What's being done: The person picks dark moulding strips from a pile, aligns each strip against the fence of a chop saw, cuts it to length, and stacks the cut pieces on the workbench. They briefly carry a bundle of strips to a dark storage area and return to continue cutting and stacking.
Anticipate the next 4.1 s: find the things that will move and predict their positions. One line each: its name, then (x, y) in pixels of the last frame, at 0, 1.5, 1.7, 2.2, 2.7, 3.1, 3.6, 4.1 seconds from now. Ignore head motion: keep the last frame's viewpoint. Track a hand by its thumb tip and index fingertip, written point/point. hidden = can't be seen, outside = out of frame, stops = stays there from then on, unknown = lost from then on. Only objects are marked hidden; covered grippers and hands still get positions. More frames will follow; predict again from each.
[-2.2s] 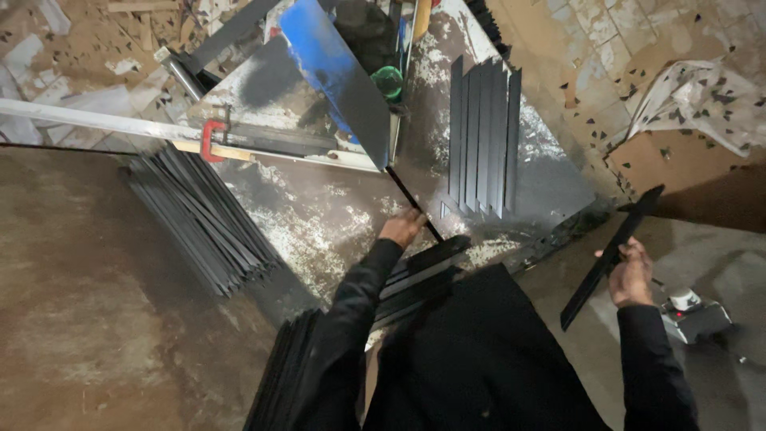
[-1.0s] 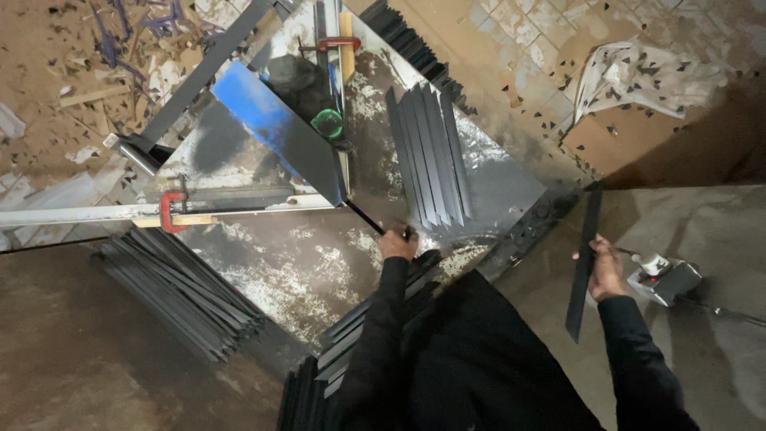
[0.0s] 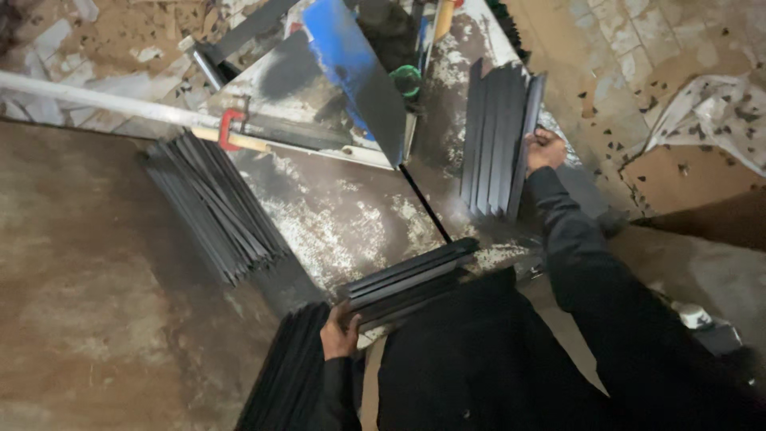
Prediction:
dark moulding strip: (405, 266) (405, 276) (413, 274) (415, 176) (426, 115) (429, 108) (432, 106) (414, 79)
left hand: (357, 315)/(346, 303) (373, 292)/(363, 277) (371, 294)/(366, 287) (401, 211)/(399, 210) (399, 173)/(394, 173) (401, 166)/(397, 168) (347, 250)/(345, 251) (323, 304)/(316, 304)
right hand: (526, 127)/(536, 121) (449, 270)/(437, 251) (457, 267)/(447, 250) (405, 168)/(408, 136) (406, 113)/(413, 94) (408, 129)/(416, 82) (412, 149)/(421, 87) (381, 116)/(396, 56)

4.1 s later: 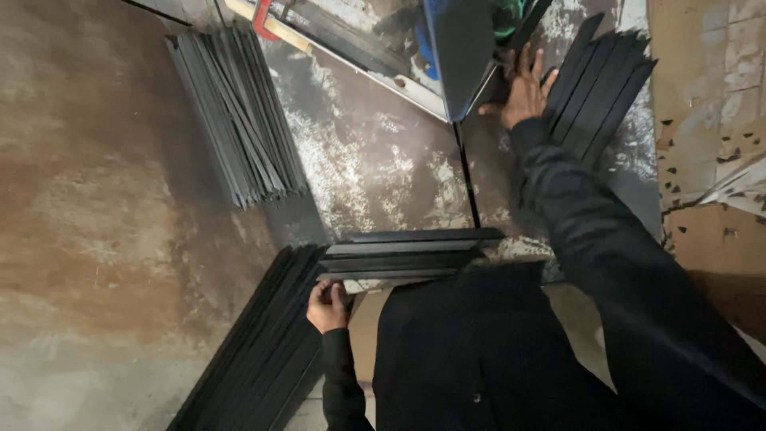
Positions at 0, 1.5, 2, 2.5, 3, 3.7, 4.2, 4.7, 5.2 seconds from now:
dark moulding strip: (507, 62) (532, 153) (587, 170) (590, 167) (590, 167) (590, 167) (590, 167) hidden hidden
dark moulding strip: (425, 235) (425, 235) (425, 235) (425, 264) (439, 253) (484, 148) (503, 127) (512, 116) (509, 106)
left hand: (336, 281)/(329, 278) (375, 291)/(377, 273) (375, 294)/(375, 274) (378, 295)/(379, 277) (382, 295)/(381, 292) (453, 209)/(443, 202) (457, 197)/(451, 195) (468, 183)/(462, 181) (357, 278)/(354, 275)
right hand: (464, 107)/(507, 38) (552, 159)/(557, 149) (590, 197)/(628, 181) (475, 287)/(471, 270) (513, 270)/(497, 261) (474, 166)/(501, 122) (490, 140)/(509, 103) (485, 156)/(526, 81) (480, 140)/(525, 70)

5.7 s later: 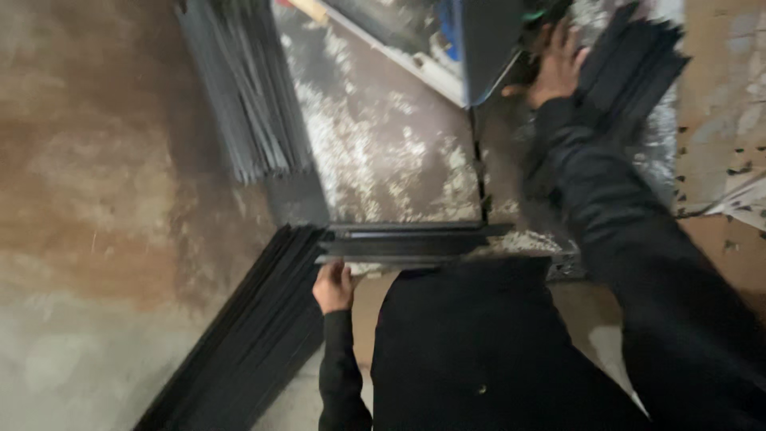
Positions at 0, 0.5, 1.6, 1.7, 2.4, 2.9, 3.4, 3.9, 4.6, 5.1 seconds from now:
dark moulding strip: (527, 50) (543, 109) (600, 185) hidden hidden hidden hidden hidden hidden hidden
dark moulding strip: (413, 227) (413, 227) (461, 220) (471, 210) (511, 144) (526, 130) (527, 120) (527, 75) (531, 132) (640, 182)
left hand: (349, 264)/(342, 260) (348, 267)/(354, 251) (403, 274)/(406, 266) (417, 263)/(420, 257) (454, 205)/(450, 200) (475, 183)/(471, 178) (377, 259)/(373, 253) (356, 266)/(349, 256) (377, 274)/(380, 263) (391, 283)/(382, 271)
right hand: (486, 87)/outside (531, 117)/(574, 71) (593, 158)/(644, 135) (582, 158)/(624, 142) (491, 162)/(518, 123) (499, 153)/(529, 113) (497, 150)/(534, 102) (496, 92)/(544, 42) (531, 129)/(546, 108) (638, 170)/(678, 148)

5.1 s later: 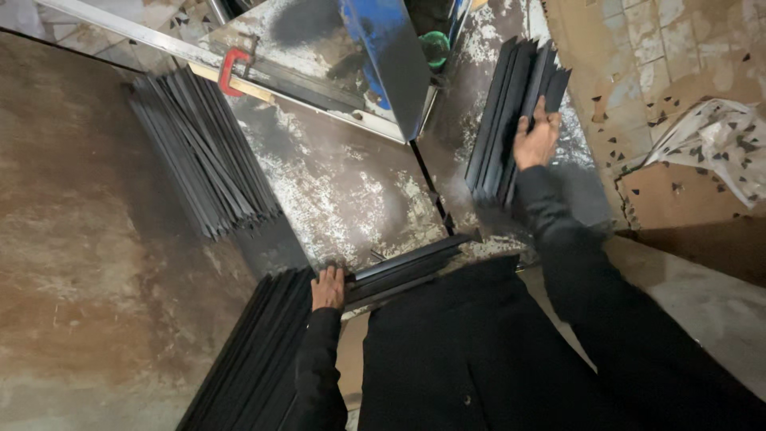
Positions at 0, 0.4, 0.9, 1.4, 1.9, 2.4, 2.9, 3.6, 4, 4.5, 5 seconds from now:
dark moulding strip: (407, 257) (407, 257) (395, 262) (387, 262) (413, 191) (423, 108) (430, 87) (431, 81) (431, 80) (417, 31) (433, 83)
left hand: (355, 277)/(343, 268) (355, 282)/(343, 258) (357, 279)/(342, 265) (343, 276)/(337, 270) (380, 244)/(376, 228) (389, 168)/(384, 162) (397, 145)/(392, 146) (398, 141)/(392, 143) (307, 268)/(300, 265) (305, 280)/(291, 277) (338, 305)/(307, 271)
right hand: (523, 110)/(544, 83) (503, 127)/(528, 103) (444, 248)/(436, 240) (438, 244)/(426, 235) (441, 156)/(437, 141) (415, 106)/(428, 78) (423, 82)/(432, 34) (410, 121)/(424, 49) (411, 115)/(437, 40) (398, 82)/(417, 2) (427, 89)/(424, 45)

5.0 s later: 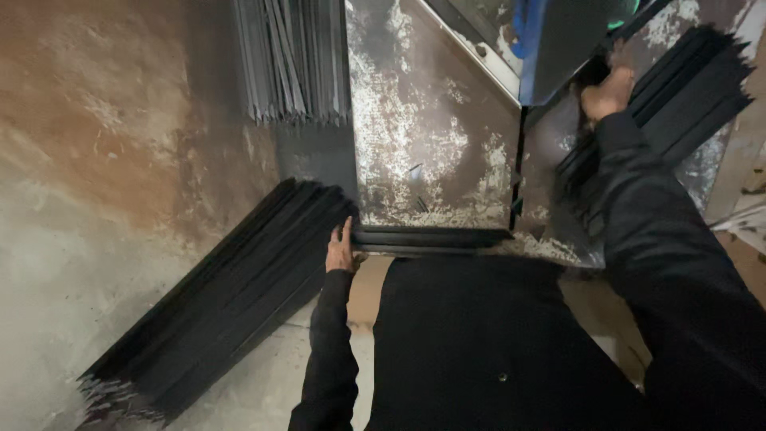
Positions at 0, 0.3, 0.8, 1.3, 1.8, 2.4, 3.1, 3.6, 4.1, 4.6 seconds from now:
dark moulding strip: (592, 62) (614, 73) (614, 69) (613, 61) (679, 126) hidden hidden hidden hidden hidden
dark moulding strip: hidden hidden hidden (442, 257) (434, 249) (515, 180) (585, 73) (612, 46) (608, 46) outside
left hand: (366, 254)/(349, 208) (384, 255)/(367, 228) (387, 241)/(379, 220) (387, 257)/(378, 243) (363, 272)/(367, 267) (436, 225)/(439, 218) (509, 128)/(504, 121) (526, 108)/(520, 104) (464, 145)/(459, 138) (358, 173)/(352, 167)
right hand: (582, 66)/(613, 8) (604, 64)/(635, 31) (602, 64)/(626, 49) (592, 69)/(600, 75) (659, 125)/(682, 122) (604, 152)/(611, 149) (568, 63)/(607, 26) (592, 43)/outside (553, 95)/(632, 6) (550, 3)/outside

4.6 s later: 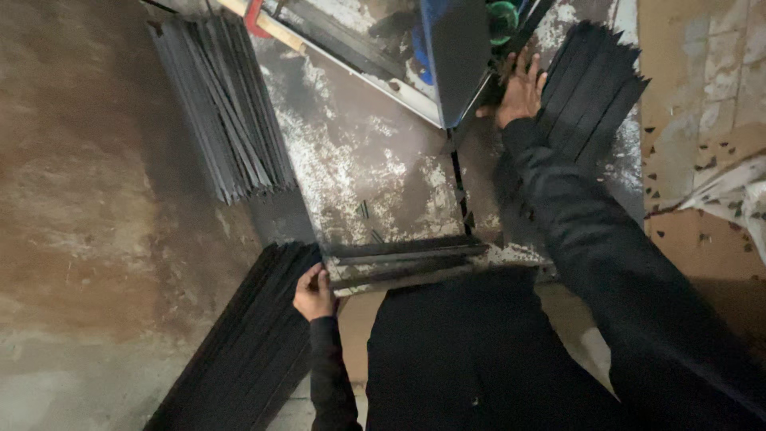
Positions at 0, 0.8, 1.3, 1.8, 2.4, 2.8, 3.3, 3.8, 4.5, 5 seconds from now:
dark moulding strip: (503, 72) (512, 140) (567, 208) hidden hidden hidden hidden hidden hidden hidden
dark moulding strip: hidden hidden (416, 318) (462, 237) (501, 159) (517, 139) (516, 128) (508, 62) (519, 141) (521, 151)
left hand: (322, 266)/(316, 261) (348, 292)/(350, 280) (349, 335)/(350, 330) (413, 283)/(413, 272) (445, 209)/(440, 206) (458, 190)/(456, 189) (400, 257)/(397, 254) (358, 273)/(351, 269) (365, 322)/(366, 306) (380, 331)/(371, 309)
right hand: (453, 99)/(509, 16) (495, 143)/(525, 123) (565, 173)/(585, 165) (534, 199)/(549, 190) (488, 153)/(503, 118) (496, 139)/(521, 85) (478, 153)/(524, 84) (469, 86)/(512, 16) (515, 137)/(543, 108) (518, 140)/(533, 120)

